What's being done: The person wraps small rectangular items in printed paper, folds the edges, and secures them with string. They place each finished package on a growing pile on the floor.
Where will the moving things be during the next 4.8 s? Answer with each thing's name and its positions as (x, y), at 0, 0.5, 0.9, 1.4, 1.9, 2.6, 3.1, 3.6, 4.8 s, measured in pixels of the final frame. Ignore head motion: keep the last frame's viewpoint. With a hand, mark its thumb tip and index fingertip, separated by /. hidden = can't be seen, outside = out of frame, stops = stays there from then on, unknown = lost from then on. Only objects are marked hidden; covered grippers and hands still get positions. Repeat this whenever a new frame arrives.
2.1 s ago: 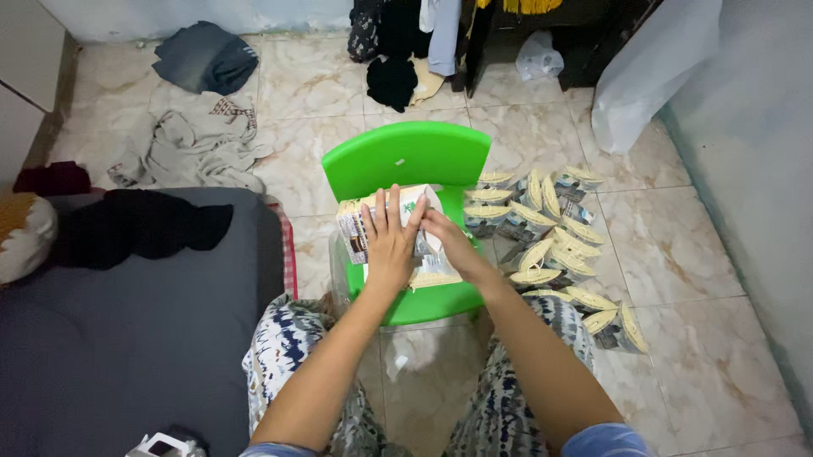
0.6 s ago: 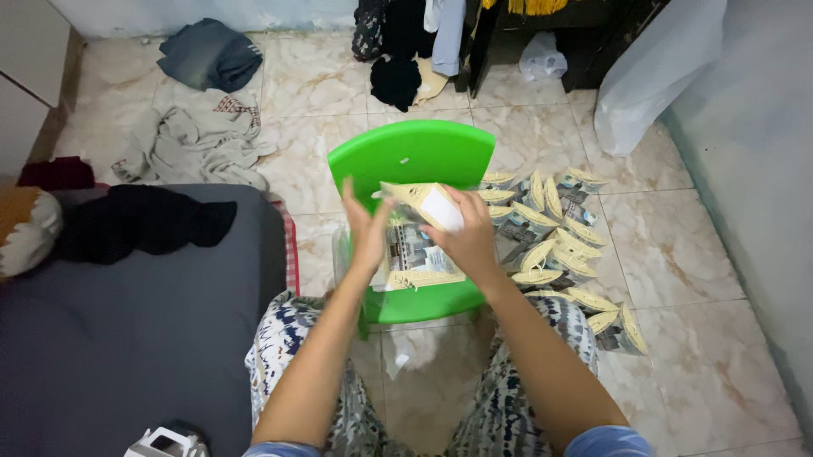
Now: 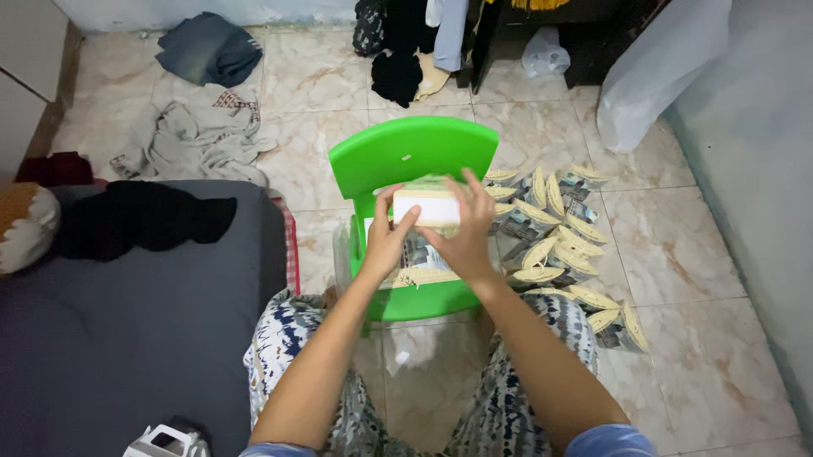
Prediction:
cream printed paper gift bag: (426, 207) (439, 205) (429, 203) (426, 210) (429, 206) (418, 207) (424, 229) (418, 218) (415, 211)
left hand: (415, 211)/(401, 189) (425, 225)/(399, 188) (423, 217)/(416, 193) (416, 215)/(414, 197) (420, 218)/(409, 195) (410, 215)/(396, 195) (413, 219)/(407, 211) (409, 220)/(402, 206) (404, 216)/(373, 200)
right hand: (418, 229)/(450, 181) (442, 209)/(464, 180) (430, 215)/(443, 185) (436, 213)/(440, 194) (428, 214)/(440, 197) (418, 224)/(433, 206) (418, 251)/(437, 215) (425, 245)/(434, 214) (421, 235)/(419, 217)

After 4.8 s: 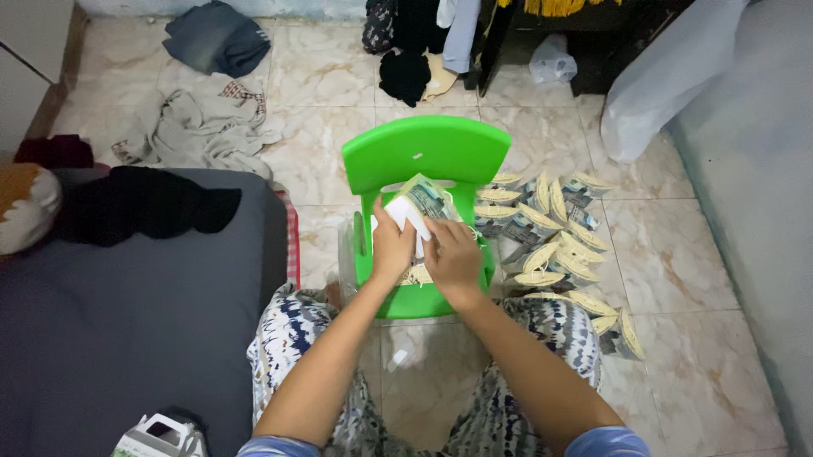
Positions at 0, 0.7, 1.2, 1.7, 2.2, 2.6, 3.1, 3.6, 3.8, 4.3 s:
cream printed paper gift bag: (422, 212) (430, 222) (428, 217) (426, 218) (427, 219) (416, 227) (416, 227) (413, 216) (413, 220) (432, 227)
left hand: (410, 217)/(379, 199) (409, 231)/(405, 205) (423, 252)/(394, 199) (428, 241)/(394, 188) (410, 225)/(399, 193) (384, 208)/(383, 192) (388, 209)/(387, 195) (373, 199)/(372, 194) (372, 200)/(376, 197) (397, 203)/(397, 194)
right hand: (428, 236)/(427, 218) (452, 216)/(452, 205) (442, 225)/(438, 206) (438, 222)/(436, 206) (453, 214)/(455, 196) (442, 226)/(447, 217) (405, 245)/(418, 227) (427, 235)/(444, 212) (423, 244)/(453, 190) (469, 202)/(458, 210)

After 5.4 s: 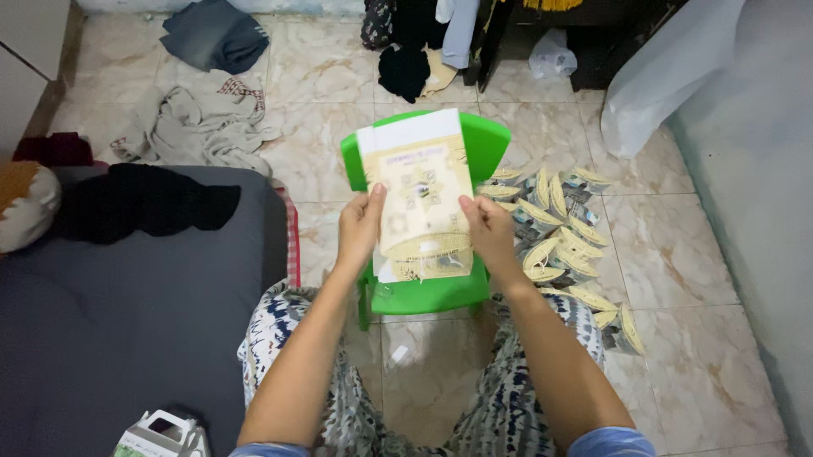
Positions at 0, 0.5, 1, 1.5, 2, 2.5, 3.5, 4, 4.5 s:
cream printed paper gift bag: (417, 187) (436, 195) (422, 159) (454, 207) (445, 216) (433, 242) (422, 250) (422, 246) (412, 171)
left hand: (381, 189)/(388, 210) (404, 205)/(400, 203) (387, 205)/(391, 188) (443, 267)/(431, 215) (407, 222)/(404, 216) (415, 241)/(409, 227) (404, 231)/(402, 222) (393, 232)/(389, 216) (389, 209)/(381, 199)
right hand: (463, 201)/(461, 220) (462, 202)/(455, 205) (488, 187)/(471, 190) (492, 211)/(481, 202) (486, 214)/(490, 190) (448, 219)/(451, 216) (450, 235)/(450, 231) (467, 224)/(464, 222) (432, 235)/(429, 230)

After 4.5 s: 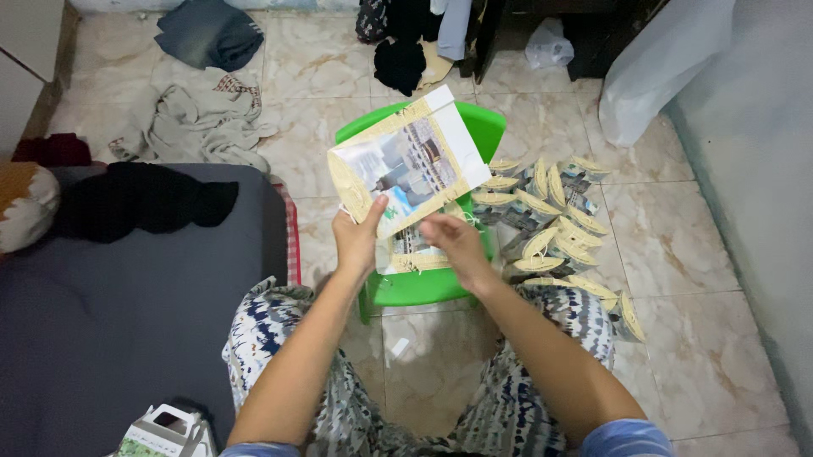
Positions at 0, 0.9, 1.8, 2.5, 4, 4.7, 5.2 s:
cream printed paper gift bag: (406, 163) (426, 163) (427, 171) (434, 212) (413, 245) (430, 201) (416, 206)
left hand: (383, 201)/(376, 191) (405, 209)/(402, 200) (397, 207)/(397, 202) (387, 211)/(386, 203) (405, 222)/(402, 205) (380, 209)/(382, 195) (394, 215)/(387, 200)
right hand: (428, 226)/(425, 222) (441, 209)/(435, 223) (476, 192)/(463, 209) (466, 215)/(465, 199) (439, 230)/(447, 188) (476, 197)/(501, 177) (472, 198)/(478, 196)

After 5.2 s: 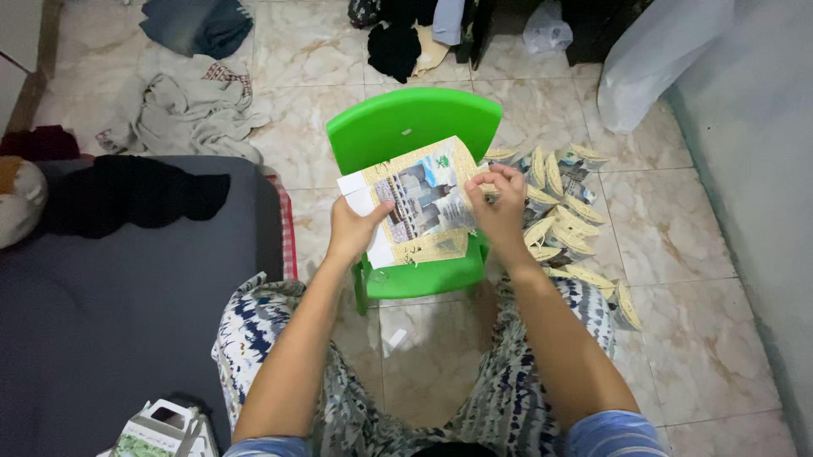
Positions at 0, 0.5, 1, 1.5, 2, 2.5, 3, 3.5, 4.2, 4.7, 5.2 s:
cream printed paper gift bag: (413, 196) (410, 193) (415, 194) (403, 190) (413, 192) (421, 211) (417, 220) stops
left hand: (390, 205)/(383, 190) (387, 204)/(380, 190) (393, 205)/(386, 189) (376, 200)/(370, 185) (388, 199)/(382, 185) (387, 217)/(374, 210) (383, 226)/(362, 216) (389, 226)/(370, 198) (414, 234)/(404, 214) (414, 226)/(403, 206) (418, 231)/(403, 206)
right hand: (471, 187)/(476, 186) (479, 186)/(483, 177) (473, 180)/(467, 186) (483, 186)/(476, 185) (471, 190)/(485, 162) (462, 214)/(475, 195) (452, 225)/(470, 206) (452, 226)/(467, 211) (414, 227)/(426, 197) stops

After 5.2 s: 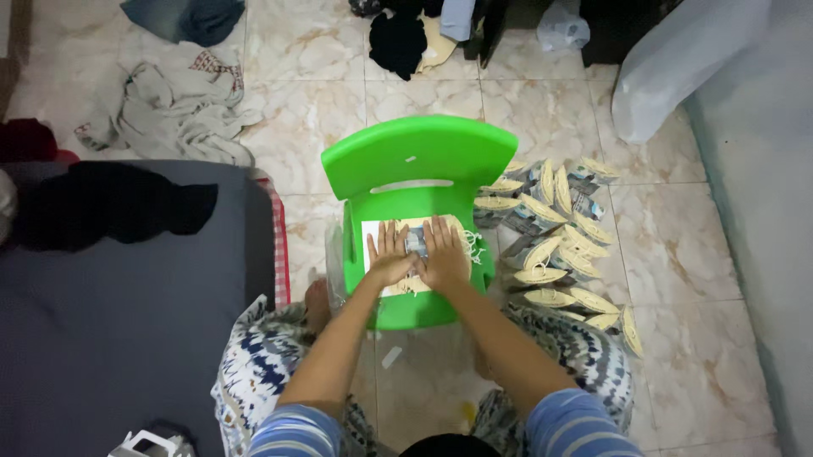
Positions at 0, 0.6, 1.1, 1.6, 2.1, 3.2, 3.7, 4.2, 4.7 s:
cream printed paper gift bag: (540, 253) (540, 253) (540, 253) (540, 253) (540, 253) (554, 244) (532, 197) (454, 261) (445, 302)
left hand: (419, 255)/(403, 225) (410, 279)/(401, 218) (431, 271)/(426, 235) (533, 286)/(541, 278) (531, 267)/(536, 261) (544, 255)/(550, 250) (466, 243)/(470, 228) (454, 321)/(418, 245) (460, 332)/(419, 266)
right hand: (413, 253)/(428, 219) (409, 246)/(426, 215) (444, 262)/(452, 231) (597, 266)/(596, 255) (564, 279)/(564, 269) (564, 250)/(566, 223) (544, 228)/(563, 198) (460, 283)/(487, 247) (442, 345)/(465, 305)

